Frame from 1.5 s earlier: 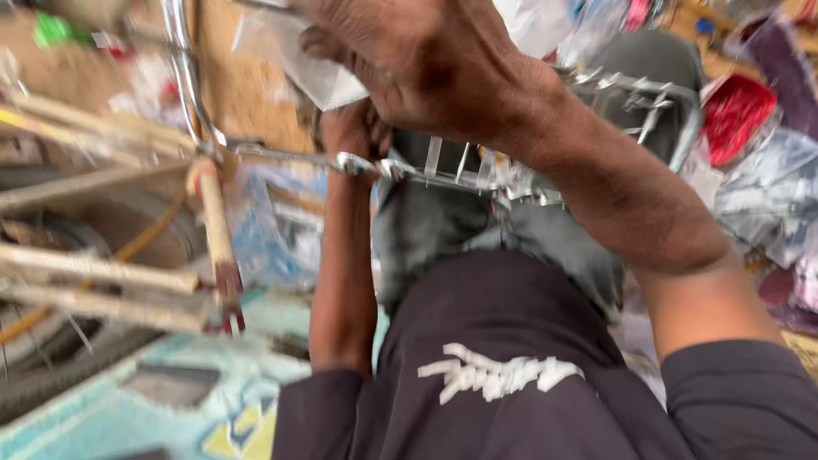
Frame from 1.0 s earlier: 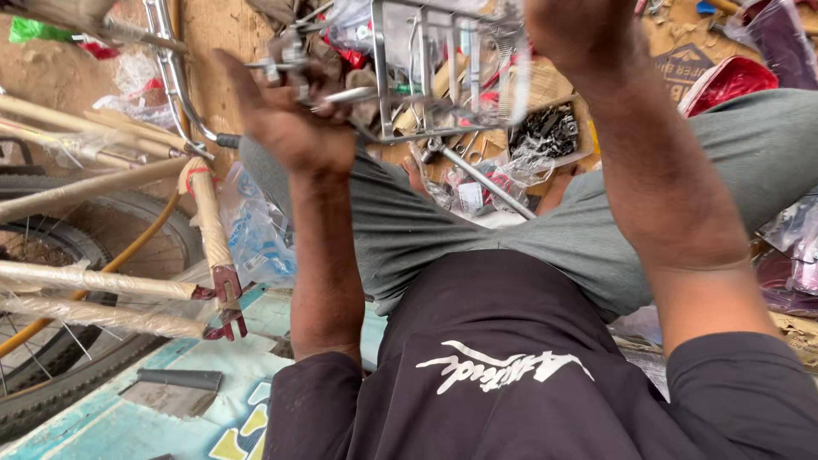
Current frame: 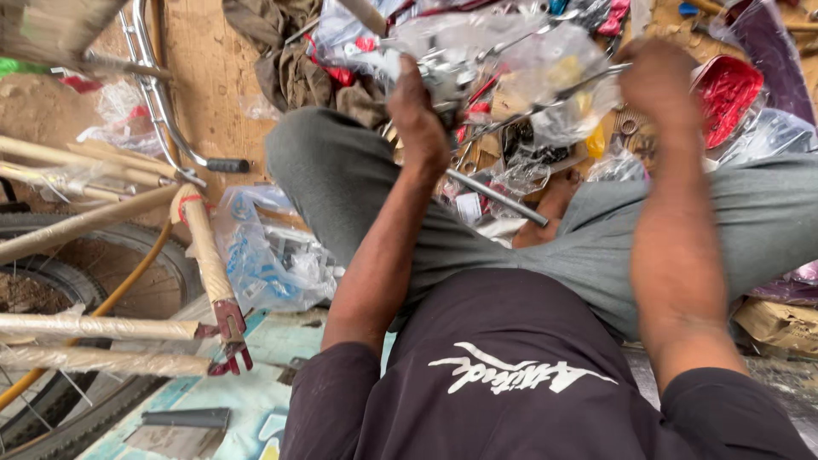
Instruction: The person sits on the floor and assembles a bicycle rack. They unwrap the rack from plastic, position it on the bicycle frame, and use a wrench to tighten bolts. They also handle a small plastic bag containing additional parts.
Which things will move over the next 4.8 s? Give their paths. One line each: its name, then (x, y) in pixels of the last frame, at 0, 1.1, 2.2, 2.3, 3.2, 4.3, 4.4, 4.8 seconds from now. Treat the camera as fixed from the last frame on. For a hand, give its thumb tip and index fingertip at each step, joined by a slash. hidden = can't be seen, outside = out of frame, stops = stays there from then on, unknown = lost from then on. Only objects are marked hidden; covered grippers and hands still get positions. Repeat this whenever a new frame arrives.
chrome bicycle rack: (467, 83) (501, 91) (387, 95) (384, 88) (393, 71) (398, 79) (399, 77) (409, 68)
clear plastic wrap: (556, 79) (538, 61) stops
claw hammer with metal handle: (488, 194) (488, 194) (448, 160) (446, 160) (511, 54) (455, 73) (473, 61) (543, 46)
left hand: (401, 61)/(439, 78) (460, 72)/(482, 95) (307, 50)/(324, 64) (304, 52)/(332, 71) (327, 72)/(379, 81) (357, 65)/(397, 75) (354, 66)/(397, 80) (349, 76)/(389, 65)

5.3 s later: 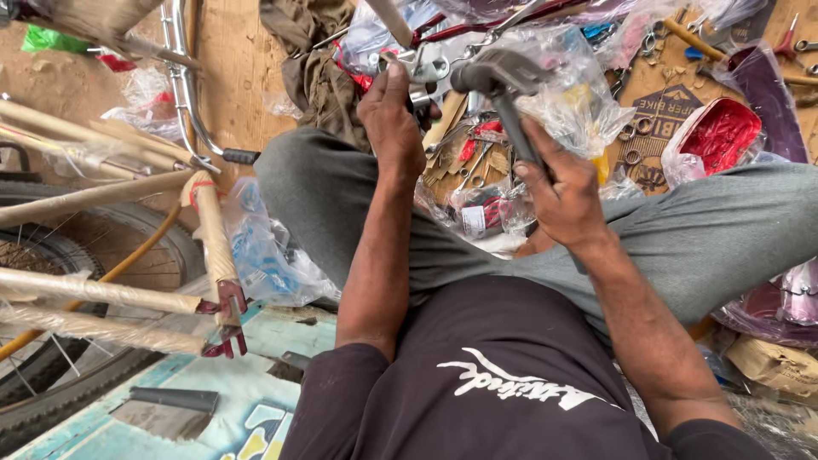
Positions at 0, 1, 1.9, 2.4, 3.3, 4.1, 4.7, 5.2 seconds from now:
chrome bicycle rack: (432, 83) (441, 100) (453, 95) (418, 116) (414, 131) stops
claw hammer with metal handle: (509, 112) (511, 123) (464, 208) (504, 195) stops
small steel wrench: hidden hidden hidden hidden (483, 110) (488, 103) (481, 128) (484, 125)
left hand: (386, 61)/(417, 78) (407, 79)/(425, 92) (434, 57)/(439, 70) (459, 103)/(474, 110) (462, 114)/(479, 123) (464, 115)/(480, 129) (465, 116)/(471, 138) (467, 114)/(477, 133)
right hand: (518, 162)/(530, 117) (540, 167)/(538, 120) (465, 221)/(460, 198) (555, 156)/(551, 146) (487, 126)/(488, 119) (495, 115)/(504, 102) (492, 129)/(492, 127) (503, 122)/(502, 118)

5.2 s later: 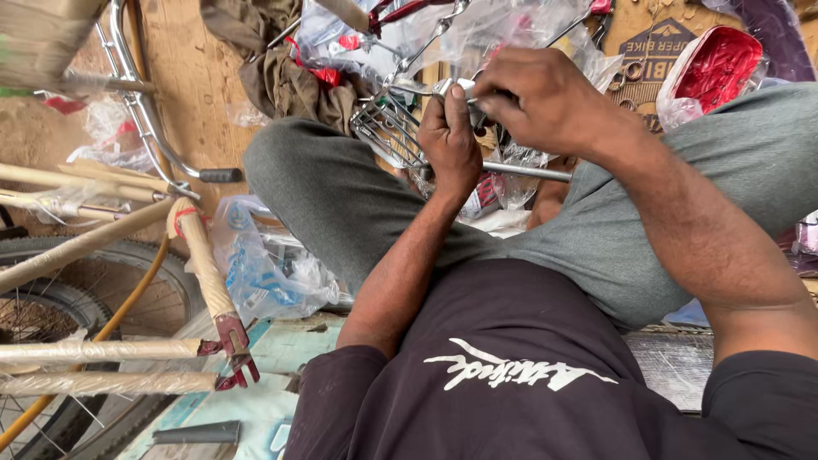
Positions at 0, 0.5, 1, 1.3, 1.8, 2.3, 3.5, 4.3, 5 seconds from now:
chrome bicycle rack: (403, 112) (401, 113) (400, 107) (395, 107) (400, 103) (397, 105) (428, 153) (523, 63) (573, 52)
small steel wrench: (473, 98) (475, 93) (474, 79) (466, 91) (461, 82) (474, 85) (472, 154) hidden hidden
left hand: (453, 87)/(467, 105) (452, 87)/(467, 98) (451, 84)/(464, 100) (444, 89)/(462, 100) (426, 101)/(460, 94) (437, 93)/(459, 95) (340, 127)/(363, 117) (398, 139)/(410, 138) (457, 105)/(466, 100)
right hand: (493, 92)/(491, 87) (493, 85)/(491, 76) (483, 83)/(483, 70) (472, 92)/(476, 79) (463, 115)/(457, 64) (465, 105)/(466, 71) (466, 145)/(470, 134) (511, 113)/(517, 110) (530, 64)/(534, 65)

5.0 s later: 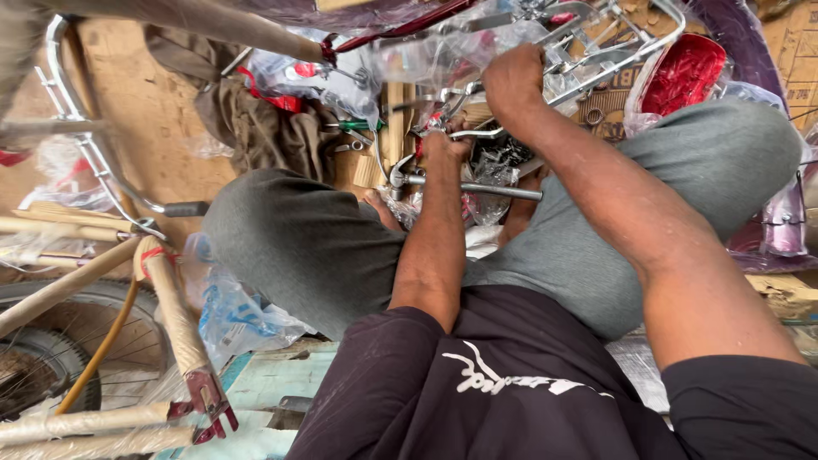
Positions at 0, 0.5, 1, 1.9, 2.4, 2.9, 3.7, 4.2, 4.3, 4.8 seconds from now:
chrome bicycle rack: (556, 70) (488, 84) (471, 56) (486, 48) (480, 45) (481, 54) (479, 47) (479, 45) (478, 49) (465, 41)
left hand: (438, 122)/(447, 118) (397, 71)/(414, 57) (401, 57)/(407, 45) (427, 38)/(430, 32) (433, 37)/(435, 26) (426, 33)/(432, 25) (433, 35)/(437, 24) (427, 41)/(429, 35) (426, 45)/(424, 38) (399, 46)/(405, 40)
right hand: (513, 87)/(517, 88) (493, 49)/(505, 31) (487, 41)/(502, 39) (489, 41)/(514, 39) (488, 37)/(504, 34) (489, 42)/(507, 39) (497, 41)/(514, 41) (501, 25)/(512, 36) (505, 23)/(513, 39) (510, 29)/(513, 43)

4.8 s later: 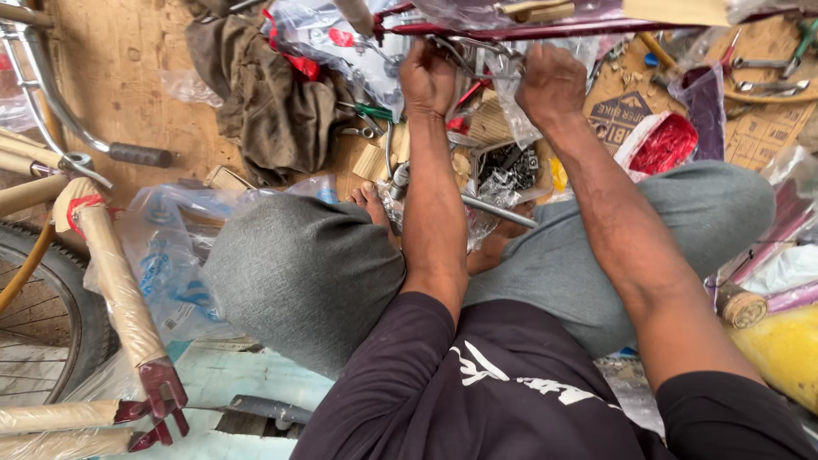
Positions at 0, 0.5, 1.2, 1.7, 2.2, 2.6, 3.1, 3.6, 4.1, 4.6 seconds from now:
chrome bicycle rack: (492, 54) (501, 61) (527, 92) (543, 74) (538, 99) (552, 139) (528, 179) (534, 207) (411, 198) (378, 150)
left hand: (421, 37)/(431, 33) (413, 40)/(418, 32) (439, 74)/(448, 69) (443, 98)/(450, 92) (453, 115)/(463, 105) (463, 139)/(483, 136) (435, 157)/(450, 157) (424, 207)/(450, 200) (338, 180)/(374, 166) (390, 145)/(408, 132)
right hand: (537, 56)/(538, 70) (551, 54)/(540, 59) (571, 59)/(577, 60) (569, 54)/(565, 64) (557, 79)/(558, 69) (581, 98)/(580, 85) (558, 140)/(561, 130) (561, 166)/(568, 151) (453, 175)/(463, 166) (433, 148)/(438, 136)

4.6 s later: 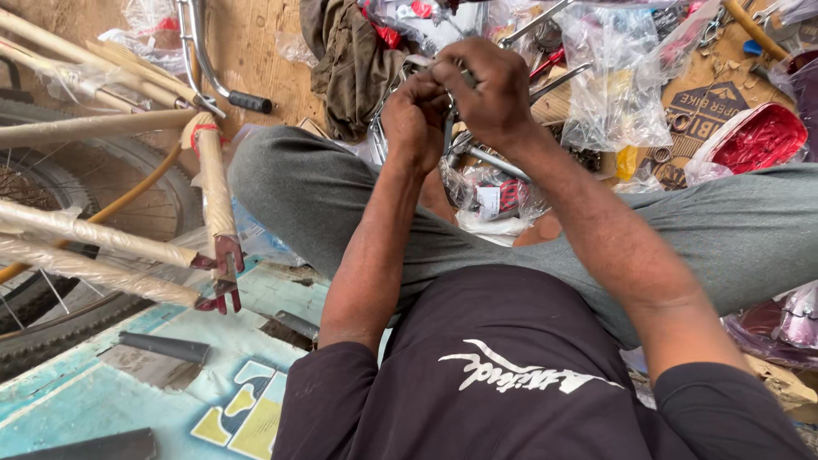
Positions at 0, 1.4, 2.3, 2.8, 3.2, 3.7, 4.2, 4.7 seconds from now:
chrome bicycle rack: (415, 83) (389, 99) (396, 99) (402, 104) (436, 113) (328, 110) (307, 106) (305, 103)
claw hammer with metal handle: (501, 164) (501, 164) (495, 160) (493, 159) (557, 152) (502, 153) (392, 141) (297, 98)
small steel wrench: (450, 118) (407, 164) (437, 186) hidden hidden hidden hidden hidden
left hand: (427, 81)/(443, 71) (392, 80)/(406, 82) (380, 100)/(404, 101) (388, 94)/(399, 101) (385, 91)/(388, 96) (247, 64)/(272, 86) (227, 83)/(251, 87) (232, 90)/(262, 98)
right hand: (440, 60)/(449, 55) (401, 71)/(393, 78) (438, 156)/(435, 155) (503, 167)/(508, 159) (524, 149)/(517, 143) (541, 179)/(528, 142) (462, 190)/(441, 133) (374, 126)/(339, 76)

